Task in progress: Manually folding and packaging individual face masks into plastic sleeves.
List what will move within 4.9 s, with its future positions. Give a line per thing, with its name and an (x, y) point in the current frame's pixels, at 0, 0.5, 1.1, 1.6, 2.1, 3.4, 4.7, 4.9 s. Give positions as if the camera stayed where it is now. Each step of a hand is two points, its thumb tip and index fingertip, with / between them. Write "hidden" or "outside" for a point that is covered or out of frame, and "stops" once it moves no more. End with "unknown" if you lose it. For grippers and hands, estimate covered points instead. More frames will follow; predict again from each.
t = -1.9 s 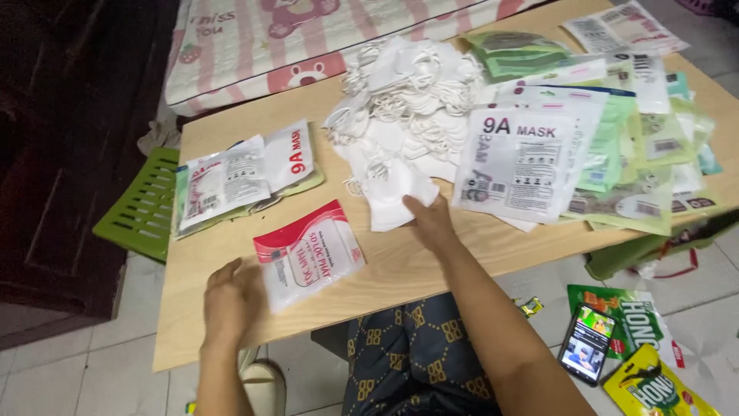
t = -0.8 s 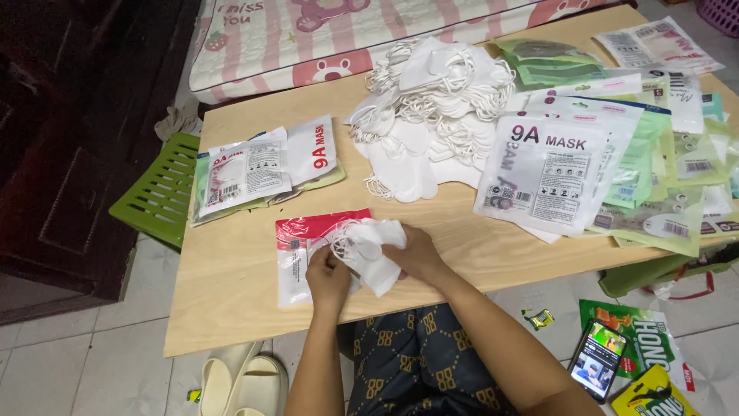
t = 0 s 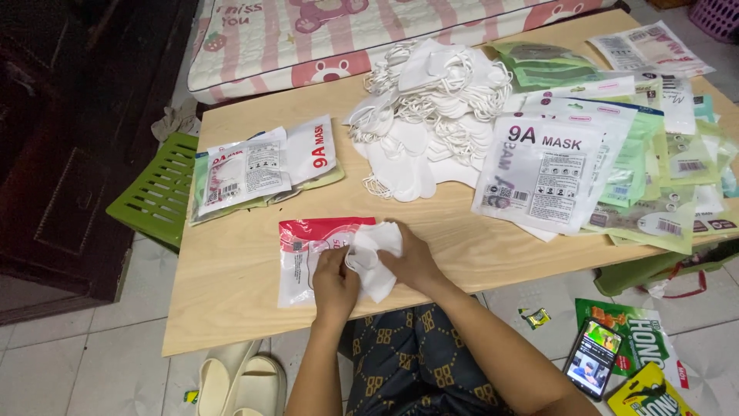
red and white plastic mask sleeve: (318, 259) (319, 253) (320, 257) (336, 253) (332, 258) (335, 277) (303, 214) (267, 147)
small stack of white masks: (373, 257) (381, 253) (382, 259) (359, 257) (339, 263) (334, 282) hidden hidden
left hand: (348, 262)/(348, 248) (359, 258)/(358, 251) (351, 262)/(353, 253) (373, 275)/(370, 259) (381, 285)/(381, 266) (348, 298)/(330, 281) (272, 239)/(281, 231) (261, 178)/(266, 177)
right hand: (376, 254)/(387, 223) (365, 274)/(355, 266) (389, 267)/(397, 251) (381, 271)/(379, 254) (377, 285)/(392, 287) (382, 266)/(379, 262) (394, 222)/(373, 224) (380, 249)/(377, 244)

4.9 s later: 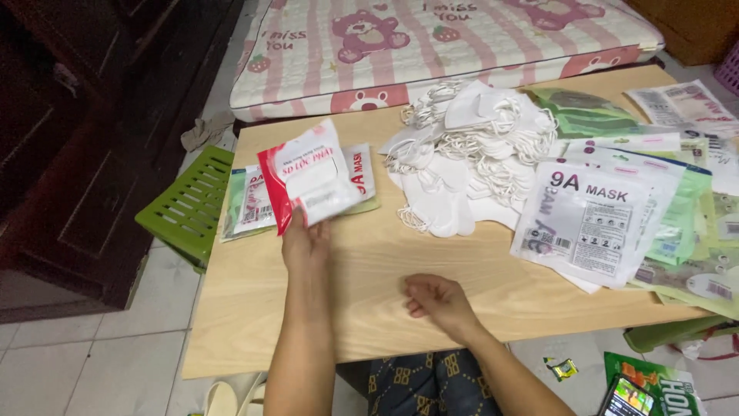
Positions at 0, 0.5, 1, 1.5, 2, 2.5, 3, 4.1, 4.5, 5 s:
red and white plastic mask sleeve: (307, 176) (323, 176) stops
stack of white folded masks: (439, 205) (439, 205) (429, 204) (461, 232) (462, 232) (515, 194) stops
white folded face mask: hidden hidden hidden hidden hidden (425, 232) (408, 238) hidden hidden hidden
white folded face mask: hidden hidden hidden hidden hidden hidden (456, 235) (423, 237) (410, 236) (408, 235)
left hand: (297, 205)/(301, 203) (353, 218)/(339, 214) (388, 217)/(382, 213) (400, 225)/(396, 219) (404, 230)/(399, 221) (405, 216)/(398, 208) (390, 219)/(381, 206) (397, 218)/(399, 213) (390, 221)/(377, 203) (385, 222)/(384, 212)
right hand: (410, 287)/(406, 282) (433, 262)/(431, 252) (429, 229)/(449, 216) (475, 255)/(494, 239) (455, 238)/(476, 217) (439, 241)/(447, 227) (461, 237)/(482, 216) (452, 226)/(455, 223) (465, 233)/(479, 216) (503, 214)/(510, 210)

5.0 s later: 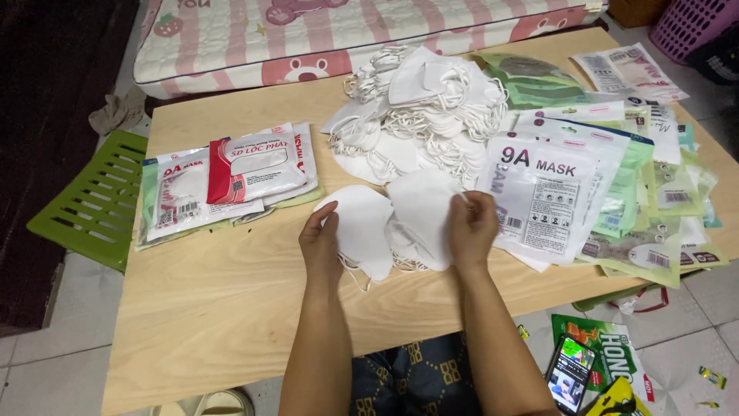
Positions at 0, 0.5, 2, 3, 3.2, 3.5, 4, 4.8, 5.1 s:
white folded face mask: (425, 215) (372, 236) (364, 231) hidden hidden hidden hidden hidden hidden
white folded face mask: hidden hidden (417, 231) (383, 220) (366, 229) (378, 210) (364, 233) (359, 229) hidden
white folded face mask: hidden hidden hidden hidden hidden hidden hidden (435, 203) (375, 231)
left hand: (335, 215)/(332, 204) (353, 213)/(353, 208) (340, 219)/(339, 207) (322, 206)/(338, 205) (319, 207)/(340, 207) (303, 207)/(336, 206) (346, 213)/(346, 210) (337, 216)/(335, 205) (344, 215)/(346, 209)
right hand: (459, 198)/(466, 194) (400, 217)/(408, 206) (424, 216)/(428, 206) (421, 205)/(420, 190) (399, 211)/(396, 200) (423, 198)/(423, 178) (396, 212)/(395, 202) (479, 186)/(481, 182) (408, 207)/(409, 203)

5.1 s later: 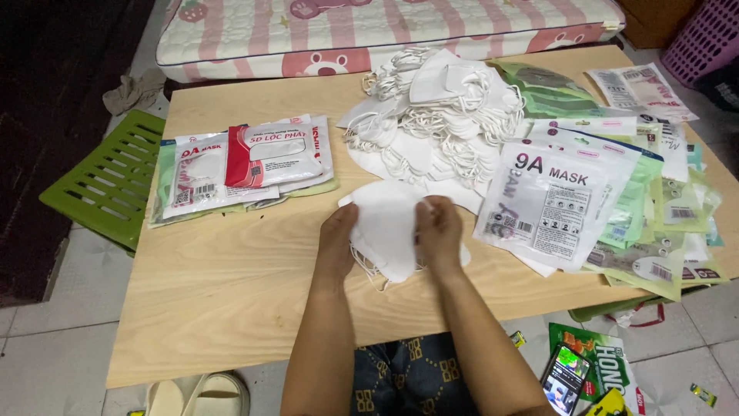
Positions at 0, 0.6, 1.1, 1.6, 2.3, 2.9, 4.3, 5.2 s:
white folded face mask: hidden (431, 225) (428, 236) (434, 210) (376, 228) hidden hidden hidden
white folded face mask: hidden hidden hidden hidden (427, 235) (398, 220) (376, 225) (368, 226)
white folded face mask: hidden hidden hidden hidden hidden hidden (434, 219) (428, 206)
right hand: (420, 205)/(422, 201) (435, 212)/(444, 199) (428, 221)/(434, 205) (467, 189)/(466, 185) (426, 219)/(442, 200) (419, 195)/(421, 192) (451, 210)/(456, 191) (467, 195)/(466, 193)

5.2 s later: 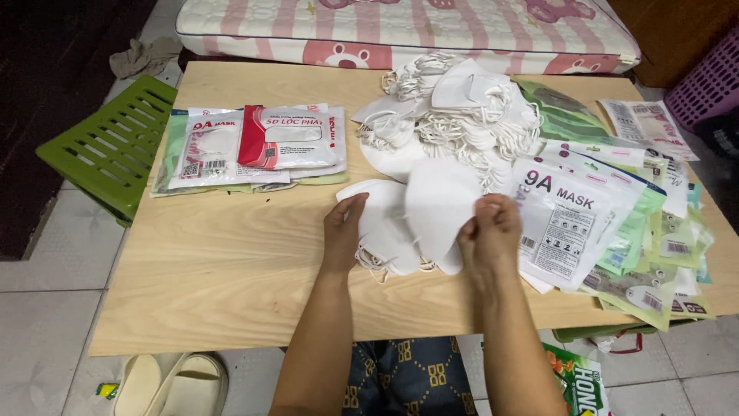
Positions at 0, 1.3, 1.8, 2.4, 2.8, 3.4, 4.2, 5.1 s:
stack of white folded masks: (445, 257) (445, 257) (445, 257) (415, 241) (399, 233) (426, 209) (483, 213) (493, 218)
white folded face mask: (441, 210) (380, 228) hidden hidden hidden hidden hidden hidden
white folded face mask: hidden (430, 212) (392, 230) (380, 235) hidden hidden hidden hidden
white folded face mask: hidden hidden (443, 228) (424, 220) (397, 234) hidden hidden hidden
left hand: (362, 198)/(364, 194) (362, 195)/(371, 196) (374, 211)/(361, 185) (374, 203)/(374, 196) (378, 215)/(358, 183) (351, 204)/(367, 206) (392, 225)/(384, 200) (383, 221)/(386, 206)
right hand: (482, 205)/(481, 202) (466, 203)/(469, 198) (445, 219)/(467, 202) (458, 202)/(458, 201) (433, 232)/(439, 189) (403, 230)/(414, 214) (392, 242)/(408, 225) (404, 242)/(412, 222)

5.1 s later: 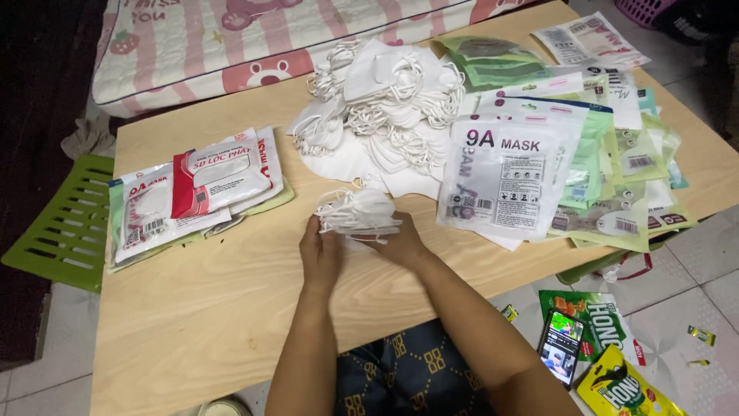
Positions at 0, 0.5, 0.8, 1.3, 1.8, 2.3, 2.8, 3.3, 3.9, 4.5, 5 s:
stack of white folded masks: (358, 215) (351, 235) (333, 222) stops
left hand: (328, 227)/(332, 209) (351, 228)/(339, 222) (324, 209)/(325, 211) (324, 212)/(325, 210) (322, 210)/(323, 207) (321, 210)/(322, 207) (324, 208)/(324, 207) stops
right hand: (361, 238)/(366, 216) (355, 248)/(354, 227) (367, 234)/(357, 221) (370, 232)/(362, 219) (367, 235)/(358, 221) (365, 234)/(362, 194) (366, 224)/(359, 222) (367, 227)/(359, 218) (364, 234)/(364, 193) (366, 224)/(360, 214) (369, 226)/(361, 210)

